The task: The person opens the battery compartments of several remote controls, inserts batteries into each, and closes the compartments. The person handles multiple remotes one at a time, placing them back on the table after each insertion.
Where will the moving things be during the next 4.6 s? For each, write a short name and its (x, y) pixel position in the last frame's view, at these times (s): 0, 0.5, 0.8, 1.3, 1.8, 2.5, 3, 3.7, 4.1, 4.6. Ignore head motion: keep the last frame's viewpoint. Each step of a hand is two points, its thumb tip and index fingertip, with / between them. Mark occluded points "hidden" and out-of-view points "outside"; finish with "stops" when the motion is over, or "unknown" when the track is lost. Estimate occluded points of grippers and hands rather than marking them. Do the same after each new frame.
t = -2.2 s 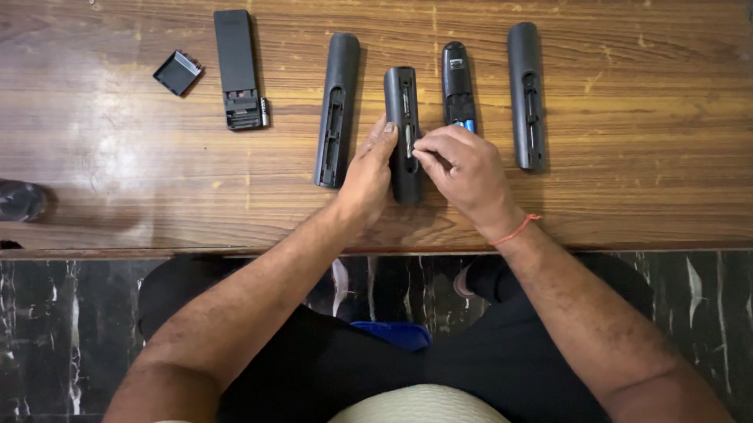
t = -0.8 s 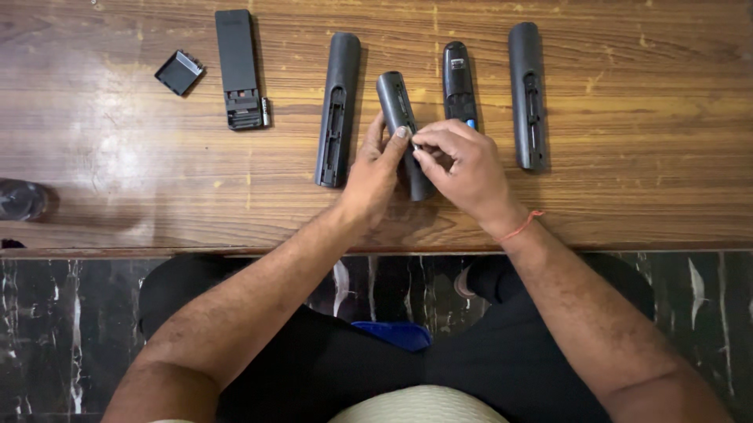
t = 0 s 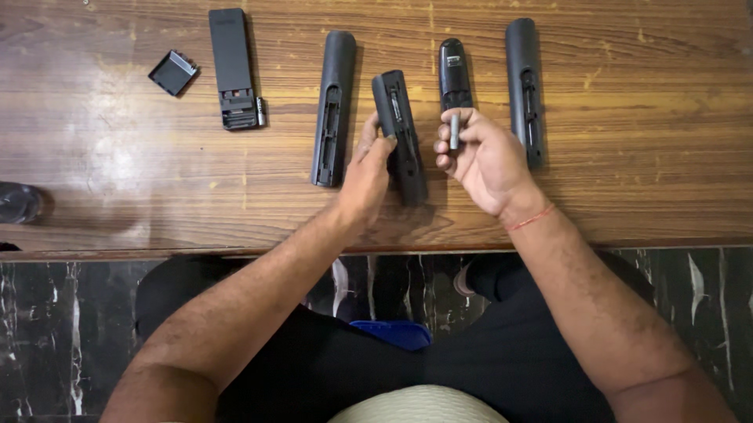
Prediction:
short black remote: (399, 137) (413, 151) (413, 151) (415, 153) (413, 154) (414, 157) (405, 157) (409, 163) stops
silver-grey battery: (454, 130) (459, 143) (455, 149) (450, 154) (453, 149) (460, 135) (461, 134) (443, 130) (431, 122) (427, 126)
black battery: (395, 107) (395, 107) (425, 121) (428, 126) (429, 126) (423, 121) (422, 124) (389, 135) (393, 132) (406, 125)
left hand: (390, 142)/(392, 110) (409, 148)/(414, 117) (410, 149)/(410, 116) (411, 153)/(408, 122) (409, 152)/(407, 123) (416, 159)/(403, 127) (404, 155)/(381, 119) (402, 137)/(391, 124) (399, 141)/(396, 124) (408, 134)/(402, 118)
right hand: (462, 129)/(449, 119) (425, 135)/(434, 124) (424, 140)/(431, 130) (424, 146)/(433, 140) (437, 133)/(440, 126) (436, 125)/(418, 113) (435, 126)/(418, 122) (446, 130)/(430, 114) (428, 131)/(422, 108) (423, 134)/(419, 120)

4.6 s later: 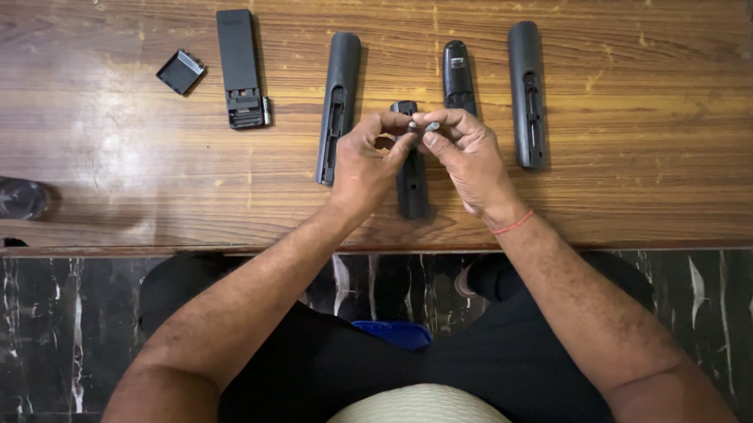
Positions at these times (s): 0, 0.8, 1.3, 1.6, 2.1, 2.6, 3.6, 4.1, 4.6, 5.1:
silver-grey battery: (432, 128) (401, 137) (347, 127) (332, 117) (308, 102) (286, 88) stops
black battery: (411, 127) (312, 94) (294, 94) (280, 81) (269, 80) (329, 114) (417, 139) (397, 122) (387, 146) (412, 161)
silver and black battery: (267, 110) hidden hidden hidden hidden (355, 144) (435, 150) (417, 133) (421, 130) (471, 145)
left hand: (413, 135)/(407, 121) (318, 99)/(306, 96) (302, 99)/(288, 90) (286, 91)/(273, 80) (273, 90)/(262, 76) (333, 122)/(324, 111) (420, 150)/(418, 139) (398, 137)/(398, 125) (396, 158)/(388, 150) (417, 170)/(411, 161)
right hand: (428, 136)/(424, 122) (398, 151)/(393, 137) (341, 138)/(346, 126) (298, 108)/(298, 103) (285, 116)/(284, 100) (354, 152)/(354, 116) (427, 154)/(426, 140) (411, 138)/(404, 123) (415, 133)/(417, 123) (459, 149)/(462, 121)

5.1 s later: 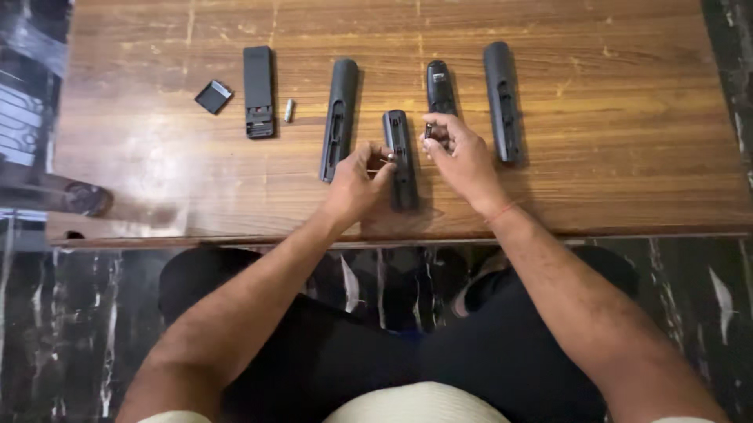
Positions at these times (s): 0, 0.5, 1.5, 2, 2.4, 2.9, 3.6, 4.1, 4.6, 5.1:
short black remote: (400, 160) (400, 160) (394, 131) (396, 121) stops
curved glossy black remote: (442, 106) (442, 106) (442, 106) (442, 106) (427, 85) (454, 93) (454, 84) stops
black battery: (389, 156) (396, 136) (395, 128) (392, 128) (394, 127) (393, 127) (393, 123) (391, 115) (403, 120) (386, 126)
silver and black battery: (428, 132) (422, 123) (410, 120) (409, 120) (420, 119) (429, 118) (421, 109) (420, 114) (421, 113) (432, 114)
left hand: (393, 164)/(389, 156) (398, 139)/(395, 130) (396, 130)/(392, 122) (392, 132)/(391, 122) (395, 132)/(393, 122) (394, 132)/(393, 121) (394, 129)/(390, 121) (394, 117)/(394, 117) (397, 116)/(399, 116) (391, 128)/(386, 125)
right hand: (425, 141)/(425, 117) (421, 128)/(422, 116) (406, 128)/(410, 117) (408, 128)/(413, 118) (416, 128)/(421, 119) (428, 122)/(433, 112) (419, 117)/(421, 101) (423, 112)/(424, 100) (431, 106)/(427, 101) (428, 120)/(430, 110)

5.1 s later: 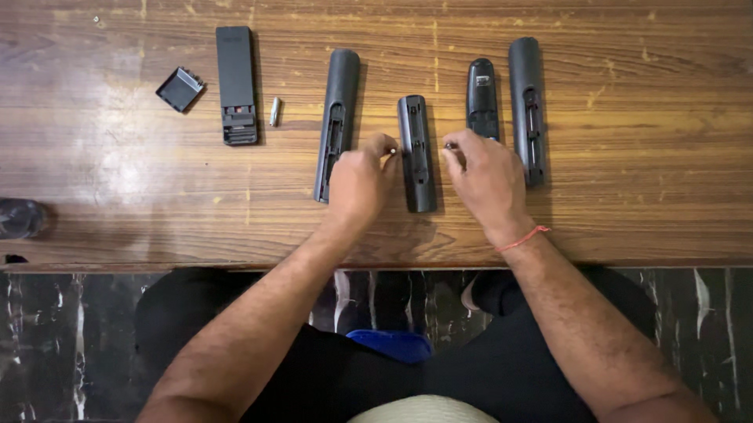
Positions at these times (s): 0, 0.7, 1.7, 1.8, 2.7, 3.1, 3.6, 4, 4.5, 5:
black battery: (391, 150) (391, 151) (399, 159) (399, 159) (392, 151) (408, 155) (457, 128) (439, 149) (439, 139) (443, 126)
silver and black battery: (451, 146) (423, 145) (408, 154) (407, 152) (430, 168) stops
left hand: (396, 153)/(391, 149) (394, 150)/(387, 145) (420, 179)/(398, 165) (420, 179)/(399, 161) (410, 170)/(391, 156) (401, 171)/(397, 159) (395, 157)/(385, 123) (423, 179)/(400, 132) (418, 169)/(401, 143) (430, 173)/(421, 142)
right hand: (444, 151)/(448, 139) (429, 146)/(435, 130) (423, 155)/(422, 147) (422, 163)/(421, 152) (425, 147)/(425, 144) (411, 170)/(407, 147) (455, 125)/(454, 122) (438, 149)/(438, 147) (440, 139)/(439, 134) (443, 132)/(449, 121)

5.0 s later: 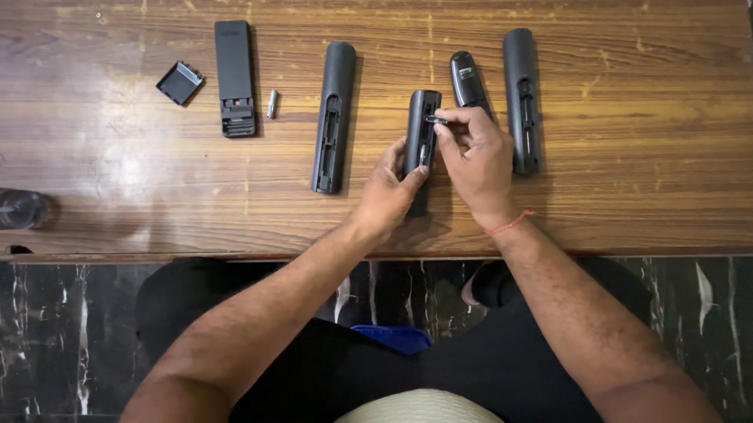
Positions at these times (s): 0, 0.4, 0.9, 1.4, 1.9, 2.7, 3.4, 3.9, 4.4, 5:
short black remote: (420, 152) (418, 151) (426, 154) (410, 148) (389, 133) (376, 139) stops
curved glossy black remote: (474, 106) (474, 106) (474, 106) (474, 106) (467, 103) (431, 115) (427, 137) stops
black battery: (438, 120) (425, 126) (438, 123) (380, 110) stops
blue battery: (467, 136) (467, 136) (467, 136) (467, 136) (467, 136) (467, 136) (467, 136) (467, 136) (467, 136) (428, 155)
left hand: (426, 168)/(417, 138) (426, 166)/(416, 138) (432, 175)/(421, 141) (417, 156)/(414, 132) (392, 148)/(371, 105) (412, 165)/(403, 126) (422, 178)/(437, 159) (426, 177)/(436, 159) (429, 179)/(431, 152) (427, 180)/(422, 153)
right hand: (438, 126)/(443, 115) (423, 140)/(431, 131) (437, 130)/(443, 129) (429, 140)/(427, 133) (451, 130)/(454, 117) (433, 153)/(439, 129) (441, 159)/(441, 147) (438, 169)/(435, 162) (440, 178)/(439, 167) (438, 185)/(449, 175)

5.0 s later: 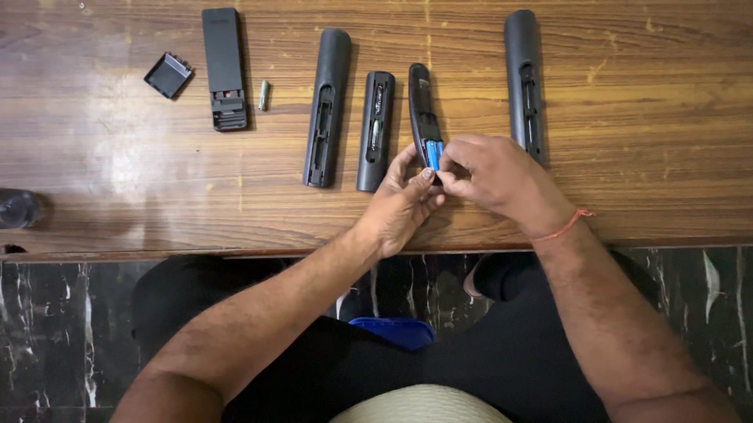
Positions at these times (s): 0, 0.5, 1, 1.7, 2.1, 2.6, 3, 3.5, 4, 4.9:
blue battery: (432, 156) (433, 158) (457, 131) (422, 176) (430, 181) (429, 187) (432, 194) (432, 196) (424, 186) (423, 161)
left hand: (429, 173)/(423, 145) (433, 174)/(436, 149) (430, 186)/(405, 152) (433, 183)/(416, 178) (439, 192)/(422, 169) (434, 190)/(421, 178) (435, 189)/(420, 180) (435, 191)/(421, 179) (431, 192)/(422, 158) (419, 158)/(417, 153)
right hand: (440, 179)/(452, 168) (452, 155)/(437, 147) (471, 127)/(461, 110) (453, 141)/(450, 129) (448, 143)/(448, 128) (445, 143)/(442, 131) (447, 140)/(446, 128) (450, 139)/(446, 127) (444, 171)/(453, 145) (438, 156)/(445, 138)

